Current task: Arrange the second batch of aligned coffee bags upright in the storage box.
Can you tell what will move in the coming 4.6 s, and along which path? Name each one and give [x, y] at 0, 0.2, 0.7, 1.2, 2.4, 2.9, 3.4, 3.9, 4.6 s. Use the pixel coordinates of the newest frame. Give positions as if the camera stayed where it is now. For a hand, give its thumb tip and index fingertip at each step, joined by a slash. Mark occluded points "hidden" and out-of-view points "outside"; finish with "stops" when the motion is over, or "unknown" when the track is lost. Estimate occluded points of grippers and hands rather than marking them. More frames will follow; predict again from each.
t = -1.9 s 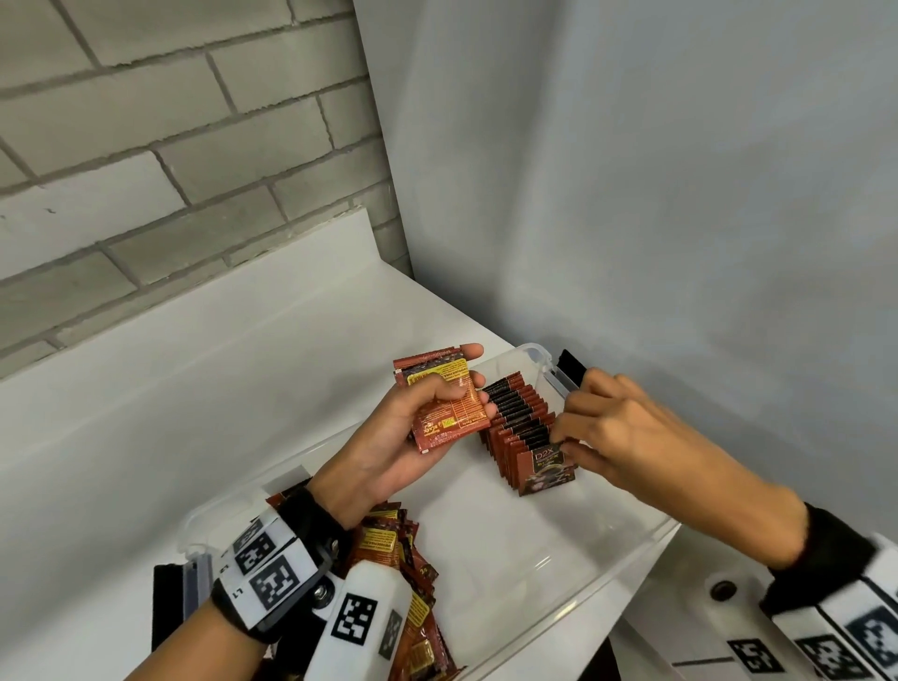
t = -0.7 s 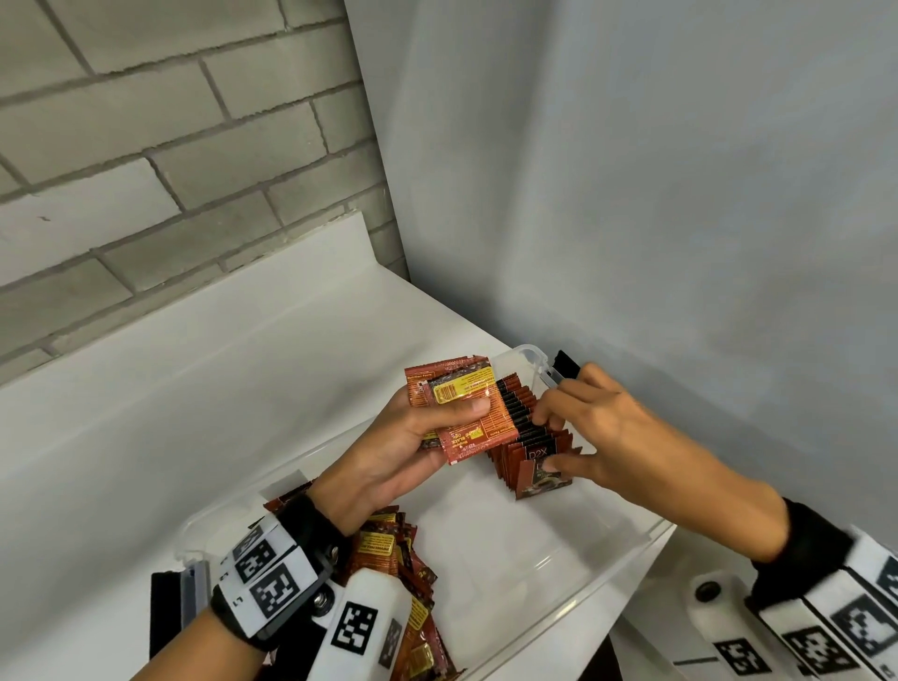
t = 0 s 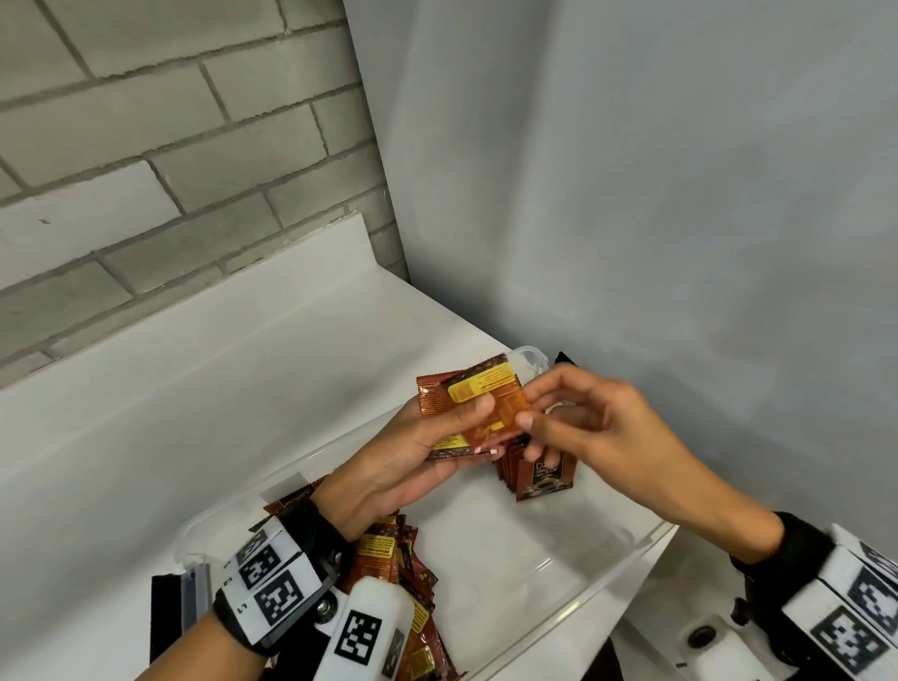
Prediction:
red coffee sachet: [491, 402] [501, 371] [495, 409] [530, 412] [550, 479] [555, 479] [555, 479] [555, 479] hidden
red coffee sachet: [441, 407] [464, 415] [446, 398] [451, 407] [453, 405] [463, 415] [509, 419] [517, 419] [565, 494]
left hand: [501, 401]/[514, 386] [464, 377]/[509, 382] [500, 437]/[513, 393] [495, 392]/[505, 372] [494, 412]/[494, 391] [506, 421]/[514, 399] [448, 368]/[518, 388] [495, 443]/[485, 410] [535, 491]/[526, 479]
right hand: [517, 421]/[518, 408] [541, 393]/[543, 378] [529, 411]/[528, 389] [559, 418]/[551, 408] [578, 477]/[571, 456] [500, 413]/[499, 372] [546, 412]/[521, 403] [560, 438]/[551, 395] [566, 463]/[563, 466]

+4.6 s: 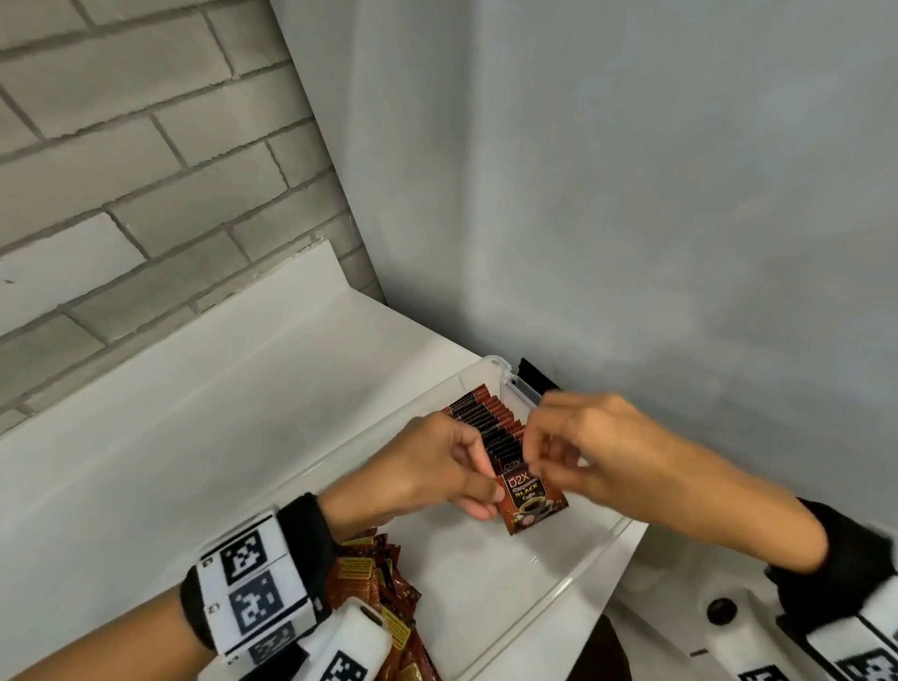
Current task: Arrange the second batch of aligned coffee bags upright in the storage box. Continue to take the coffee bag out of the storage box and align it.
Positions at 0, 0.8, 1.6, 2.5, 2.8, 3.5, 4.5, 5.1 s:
red coffee sachet: [530, 497] [514, 487] stops
bunch of red coffee sachets: hidden hidden hidden [324, 592] [326, 602] [329, 550] [466, 426] [448, 424]
left hand: [505, 497]/[495, 486] [446, 457]/[489, 404] [474, 519]/[509, 482] outside/[340, 649] outside/[341, 676] [313, 521]/[315, 532] [460, 382]/[508, 395] [451, 424]/[467, 397]
right hand: [529, 466]/[525, 470] [518, 505]/[503, 465] [530, 490]/[519, 480] [341, 604]/[350, 517] [329, 601]/[348, 554] [381, 492]/[357, 488] [450, 438]/[445, 369] [474, 439]/[472, 375]

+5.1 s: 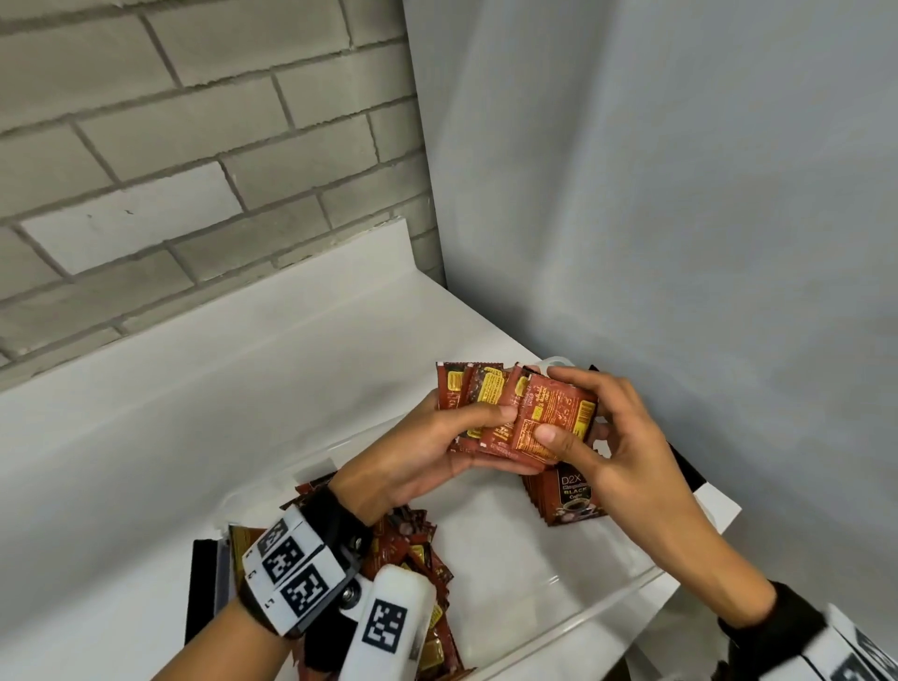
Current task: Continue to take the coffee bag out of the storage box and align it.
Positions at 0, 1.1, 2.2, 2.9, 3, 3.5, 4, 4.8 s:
bunch of red coffee sachets: [514, 414] [503, 396] [511, 391] [518, 409] [518, 411] [523, 434] [520, 446] [522, 468]
left hand: [518, 415]/[534, 392] [491, 384]/[505, 340] [500, 378]/[526, 348] [533, 424]/[562, 395] [535, 435]/[562, 400] [530, 444]/[557, 427] [559, 443]/[582, 446] [516, 378]/[578, 434]
right hand: [542, 434]/[548, 370] [547, 418]/[560, 405] [563, 401]/[548, 379] [548, 417]/[524, 400] [544, 421]/[520, 405] [495, 529]/[531, 344] [489, 516]/[500, 386] [489, 532]/[483, 406]

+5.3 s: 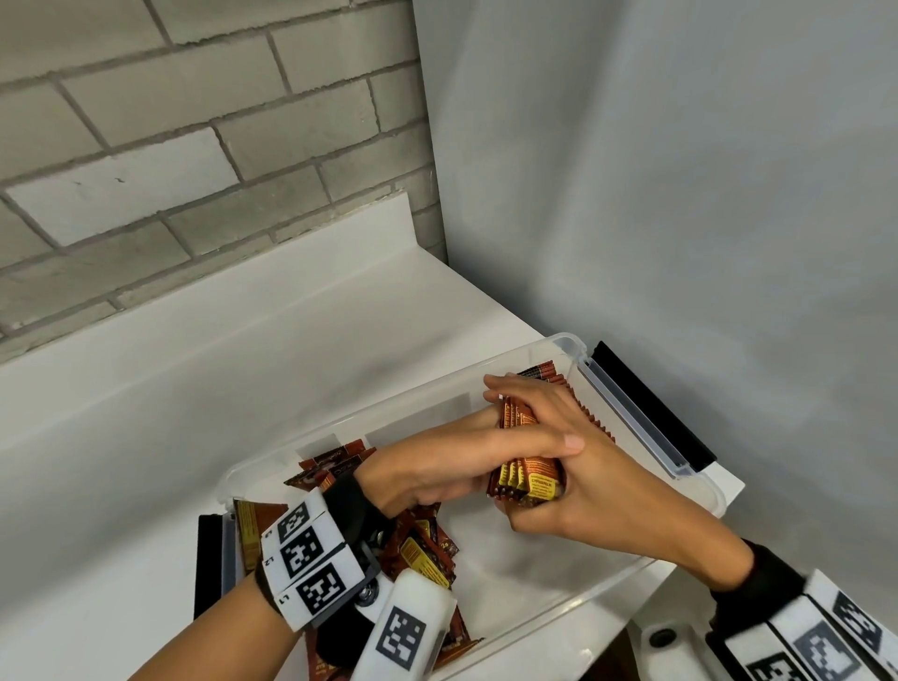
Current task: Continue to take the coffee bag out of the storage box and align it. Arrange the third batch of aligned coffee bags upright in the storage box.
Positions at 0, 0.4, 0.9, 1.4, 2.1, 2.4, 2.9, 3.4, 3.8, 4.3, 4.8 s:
bunch of red coffee sachets: [526, 452] [522, 429] [514, 424] [500, 420] [488, 394] [487, 390] [487, 380] [492, 390] [496, 394] [502, 407] [509, 419]
red coffee sachet: hidden hidden [548, 423] [557, 405] [546, 388] [544, 385] [586, 454] [587, 475] [586, 479] stops
red coffee sachet: hidden hidden hidden hidden hidden hidden [493, 379] [510, 389] [516, 400] [528, 418] [570, 411]
left hand: [580, 442]/[587, 424] [550, 435]/[563, 421] [564, 416]/[574, 394] [533, 350]/[569, 378] [546, 388]/[558, 353] [548, 388]/[555, 339] [521, 362]/[531, 347] [539, 389]/[541, 369] [542, 398]/[555, 364] [565, 412]/[569, 364] [564, 396]/[577, 395]
right hand: [505, 516]/[480, 388] [490, 505]/[499, 360] [573, 405]/[559, 357] [578, 400]/[566, 377] [595, 388]/[584, 356] [601, 403]/[578, 396] [616, 438]/[605, 427] [606, 481]/[608, 471] [610, 488]/[608, 473] [557, 441]/[554, 388] [589, 428]/[578, 411]

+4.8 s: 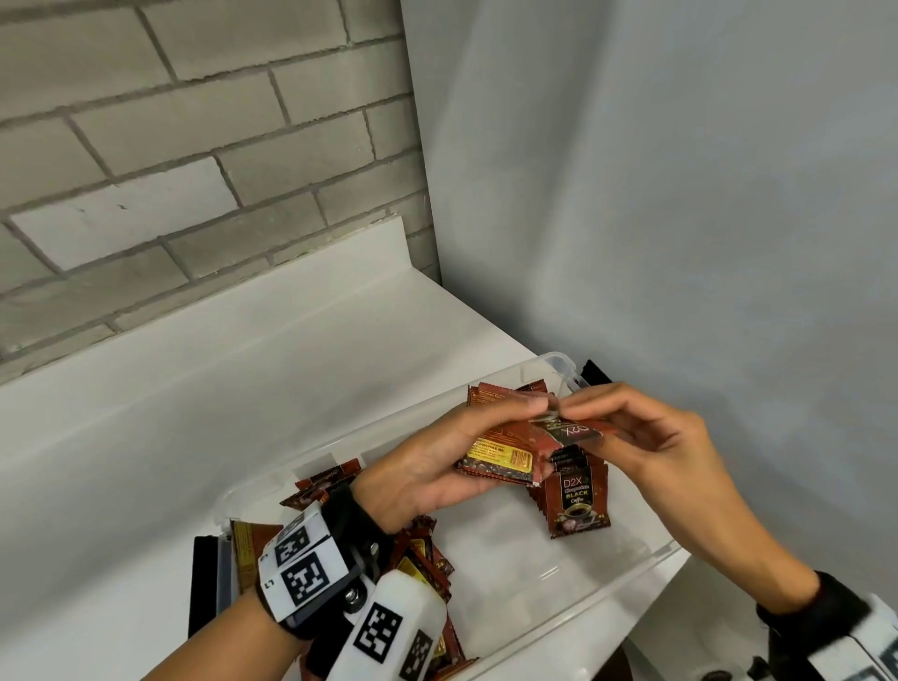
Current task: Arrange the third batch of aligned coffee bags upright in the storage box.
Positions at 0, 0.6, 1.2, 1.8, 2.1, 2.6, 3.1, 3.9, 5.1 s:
bunch of red coffee sachets: [501, 437] [470, 396] [477, 401] [479, 403] [482, 406] [487, 413] [494, 423] [491, 429] [485, 410]
red coffee sachet: [558, 428] [534, 402] [571, 433] [579, 514] [576, 499] stops
red coffee sachet: hidden hidden [478, 404] [480, 405] [486, 405] [506, 412] [523, 420] [541, 435] [569, 391]
left hand: [554, 413]/[567, 413] [519, 381]/[527, 349] [509, 368]/[532, 353] [514, 376]/[531, 360] [515, 394]/[534, 366] [535, 409]/[537, 389] [527, 378]/[557, 389] [537, 407]/[555, 394] [535, 391]/[550, 375]
right hand: [578, 444]/[566, 428] [564, 426]/[550, 399] [594, 436]/[580, 428] [600, 539]/[609, 506] [598, 494]/[597, 487] [574, 511]/[584, 473] [554, 441]/[546, 408] [566, 433]/[552, 428] [594, 410]/[587, 397]

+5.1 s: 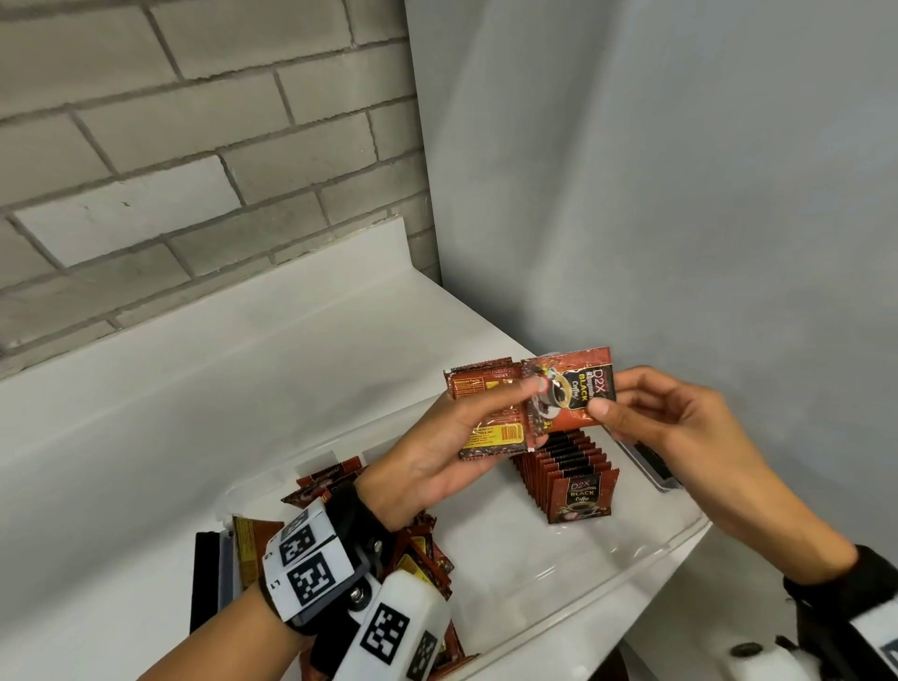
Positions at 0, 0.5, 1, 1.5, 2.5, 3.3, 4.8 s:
bunch of red coffee sachets: [487, 409] [482, 407] [484, 411] [496, 416] [507, 436] [485, 408] [489, 405]
red coffee sachet: [571, 389] [585, 494] [582, 505] [585, 502] [585, 502] [585, 502] hidden
red coffee sachet: hidden [485, 409] [490, 412] [510, 419] [555, 431] [549, 411] [580, 510]
left hand: [537, 390]/[551, 374] [521, 370]/[534, 371] [511, 403]/[533, 381] [538, 418]/[547, 393] [539, 388]/[562, 409] [532, 392]/[549, 383] [502, 357]/[527, 348]
right hand: [594, 409]/[588, 397] [597, 503]/[604, 486] [608, 516]/[603, 498] [596, 510]/[594, 483] [574, 432]/[571, 430] [571, 436]/[569, 401] [607, 526]/[614, 505]

